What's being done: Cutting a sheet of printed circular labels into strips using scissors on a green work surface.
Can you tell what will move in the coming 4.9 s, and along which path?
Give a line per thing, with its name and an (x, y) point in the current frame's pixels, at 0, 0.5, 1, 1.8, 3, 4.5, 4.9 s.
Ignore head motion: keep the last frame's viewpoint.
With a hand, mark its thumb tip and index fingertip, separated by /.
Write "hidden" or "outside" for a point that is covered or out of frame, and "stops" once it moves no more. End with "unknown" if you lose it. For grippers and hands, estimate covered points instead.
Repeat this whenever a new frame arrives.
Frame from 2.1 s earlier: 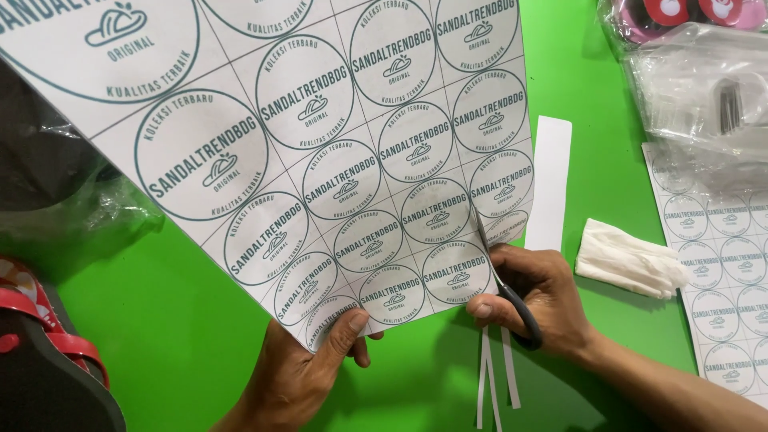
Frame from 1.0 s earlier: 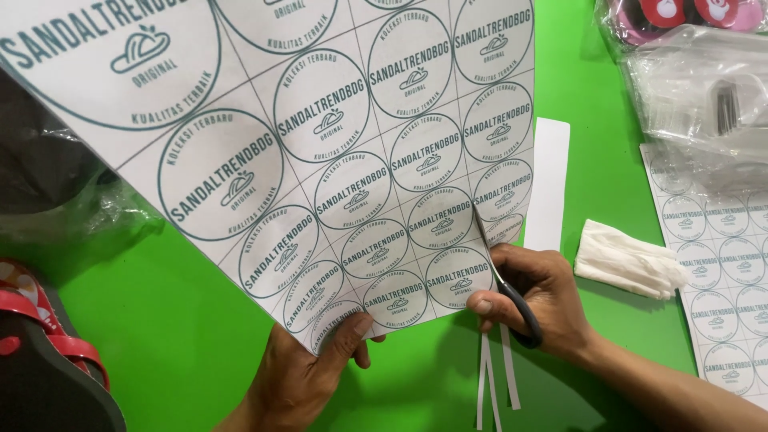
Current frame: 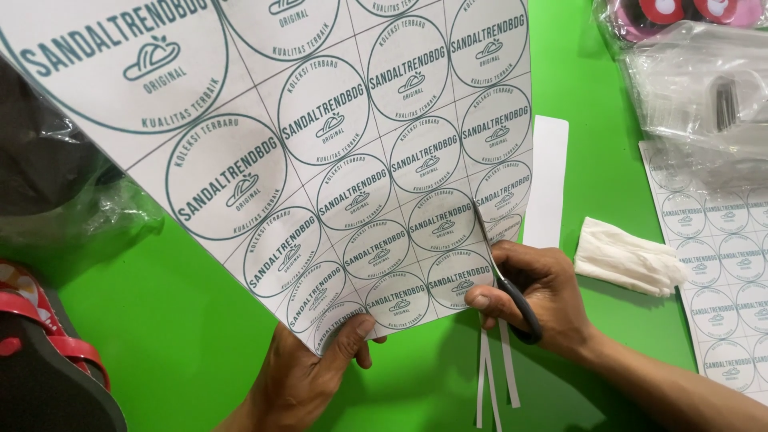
sheet of printed circular labels: (352, 168) (360, 171) (366, 181) (360, 174) (365, 179) (376, 180) (375, 184)
black-handled scissors: (493, 265) (495, 260) (498, 262) (495, 256) (496, 252) (502, 243) (499, 238)
left hand: (368, 324)/(371, 295) (371, 325)/(378, 311) (375, 331)/(383, 323) (373, 326)/(379, 323) (378, 332)/(383, 320) (382, 335)/(386, 314) (382, 335)/(387, 328)
right hand: (468, 294)/(481, 297) (468, 291)/(487, 292) (474, 291)/(503, 296) (468, 288)/(500, 293) (468, 280)/(496, 283) (471, 271)/(510, 276) (470, 265)/(504, 268)

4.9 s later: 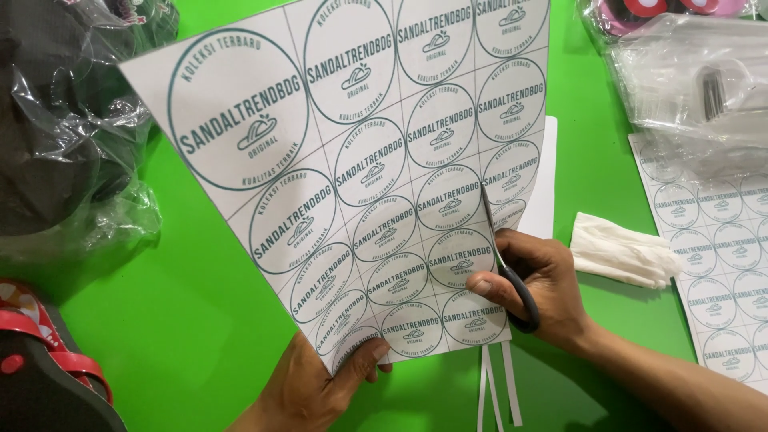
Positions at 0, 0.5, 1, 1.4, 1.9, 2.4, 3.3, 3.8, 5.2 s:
sheet of printed circular labels: (380, 199) (380, 203) (380, 200) (424, 217) (398, 232) (398, 244) (401, 238) (400, 237) (407, 244)
black-handled scissors: (498, 253) (497, 249) (497, 249) (513, 300) (501, 299) (498, 281) stops
left hand: (383, 345)/(388, 339) (386, 349)/(393, 359) (388, 348)/(392, 355) (402, 391)/(396, 329) (345, 323)/(347, 321) (355, 330)/(340, 359) (358, 323)/(365, 348) (358, 322)/(357, 347) (363, 330)/(347, 374)
right hand: (470, 279)/(503, 283) (472, 273)/(487, 275) (470, 275)/(493, 282) (480, 318)/(495, 287) (473, 323)/(493, 307) (475, 305)/(476, 300) (472, 305)/(488, 307) (470, 304)/(504, 313) (473, 301)/(509, 311)

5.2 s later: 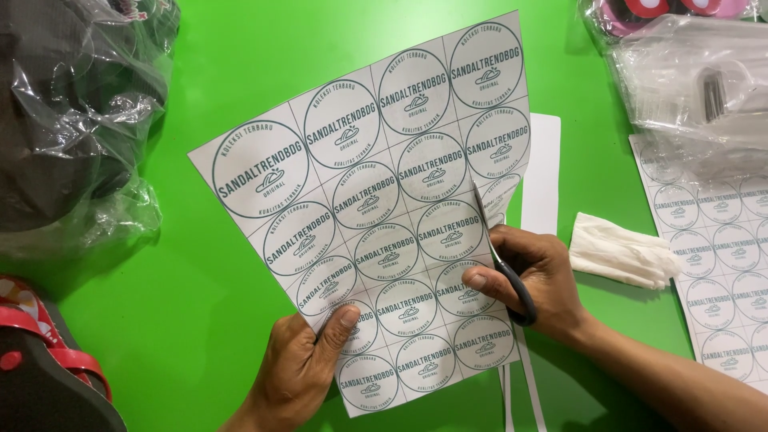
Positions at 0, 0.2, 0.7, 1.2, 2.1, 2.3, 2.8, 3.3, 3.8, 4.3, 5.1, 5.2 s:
sheet of printed circular labels: (394, 222) (394, 222) (395, 222) (406, 238) (404, 235) (404, 235) (413, 237) (412, 239) (408, 238) (402, 229) (401, 239) (401, 239)
black-handled scissors: (493, 250) (493, 250) (494, 248) (498, 247) (497, 243) (498, 243) (501, 235) (500, 236) (498, 234) (489, 206) (490, 220) (489, 220)
left hand: (354, 314)/(344, 358) (354, 314)/(338, 360) (357, 314)/(346, 350) (361, 320)/(373, 304) (361, 319)/(371, 327) (361, 319)/(369, 326) (367, 319)/(378, 307) (367, 319)/(370, 335) (366, 319)/(376, 318) (370, 311)/(349, 354) (365, 319)/(377, 339) (365, 319)/(370, 347)
right hand: (465, 275)/(505, 282) (465, 274)/(508, 281) (465, 272)/(508, 280) (471, 269)/(513, 276) (469, 268)/(512, 278) (468, 268)/(509, 276) (473, 255)/(502, 265) (473, 255)/(505, 267) (469, 256)/(497, 268) (461, 225)/(506, 237) (463, 237)/(485, 245) (463, 237)/(488, 246)

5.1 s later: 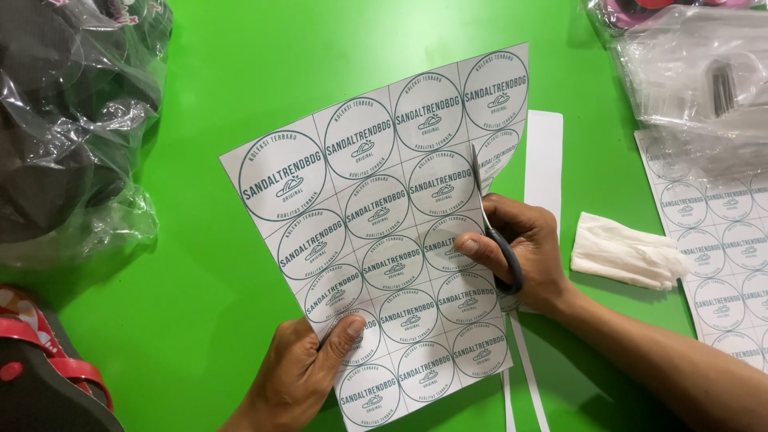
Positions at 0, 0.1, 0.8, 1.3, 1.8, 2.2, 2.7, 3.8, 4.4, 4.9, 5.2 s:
sheet of printed circular labels: (396, 240) (396, 240) (391, 238) (402, 252) (399, 249) (400, 248) (403, 253) (398, 252) (384, 254) (385, 265) (388, 272)
black-handled scissors: (486, 220) (485, 220) (484, 218) (494, 210) (492, 208) (493, 207) (495, 205) (486, 198) (470, 194) (472, 203) (470, 211)
left hand: (360, 323)/(373, 342) (360, 323)/(366, 350) (361, 322)/(379, 332) (365, 329)/(363, 343) (366, 328)/(373, 327) (365, 328)/(373, 324) (367, 332)/(356, 349) (370, 329)/(353, 369) (356, 325)/(321, 370) (342, 331)/(355, 290) (340, 286)/(341, 319)
right hand: (459, 238)/(481, 245) (458, 238)/(485, 246) (453, 238)/(495, 248) (468, 227)/(499, 236) (465, 227)/(486, 235) (464, 225)/(494, 239) (465, 223)/(499, 237) (457, 210)/(495, 228) (442, 205)/(481, 221) (445, 225)/(479, 228) (445, 234)/(486, 231)

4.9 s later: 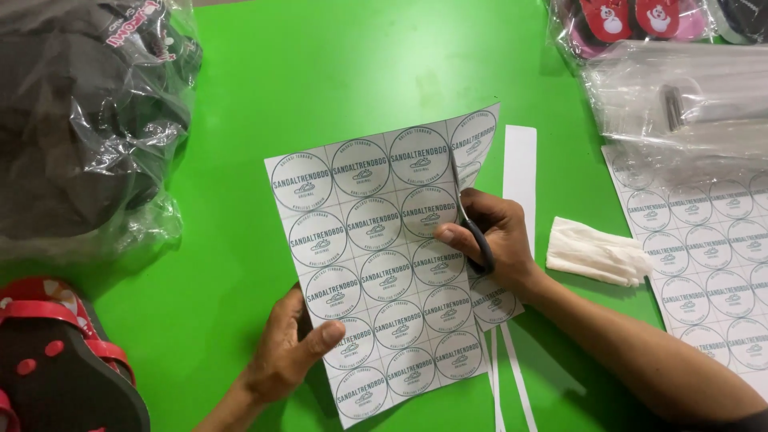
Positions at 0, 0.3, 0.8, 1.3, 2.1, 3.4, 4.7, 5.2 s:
sheet of printed circular labels: (384, 269) (387, 277) (393, 278) (398, 286) (400, 284) (403, 289) (401, 289) (367, 253)
single-column strip of printed labels: hidden hidden hidden hidden hidden hidden (479, 232) (423, 234)
left hand: (343, 326)/(357, 294) (343, 288)/(343, 320) (348, 281)/(363, 270) (356, 292)/(364, 302) (356, 291)/(361, 310) (361, 298)/(375, 303) (360, 293)/(376, 283) (326, 268)/(340, 295)
right hand: (438, 232)/(469, 237) (437, 241)/(475, 240) (443, 218)/(463, 229) (447, 227)/(473, 236) (448, 227)/(462, 234) (452, 224)/(475, 234) (450, 222)/(474, 234) (445, 238)/(445, 217)

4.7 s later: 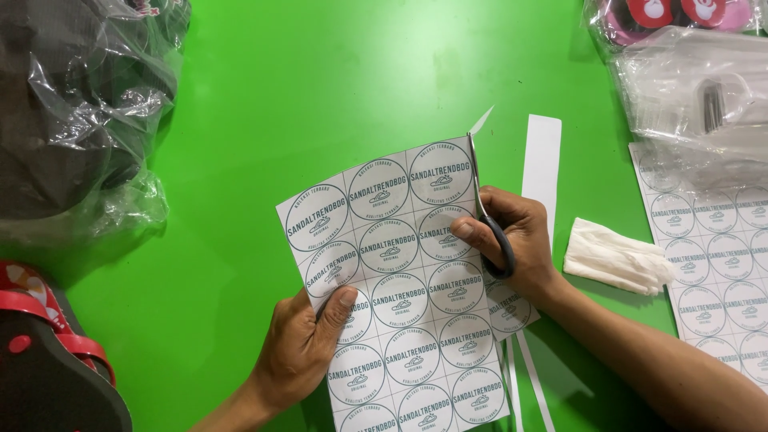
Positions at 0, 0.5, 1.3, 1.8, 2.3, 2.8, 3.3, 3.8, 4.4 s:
sheet of printed circular labels: (397, 293) (361, 253) (301, 150) (215, 144) (259, 153) (270, 155) stops
black-handled scissors: (480, 208) (478, 208) (488, 225) (426, 286) stops
single-column strip of printed labels: (494, 246) (415, 246) stops
left hand: (353, 297)/(369, 284) (315, 270)/(330, 298) (331, 279)/(352, 279) (309, 276)/(313, 269) (330, 289)/(334, 302) (332, 291)/(334, 312) (333, 292)/(335, 307) (334, 292)/(336, 310) (336, 293)/(340, 302)
right hand: (455, 223)/(480, 236) (448, 240)/(449, 216) (456, 249)/(453, 220) (411, 329)/(404, 295) stops

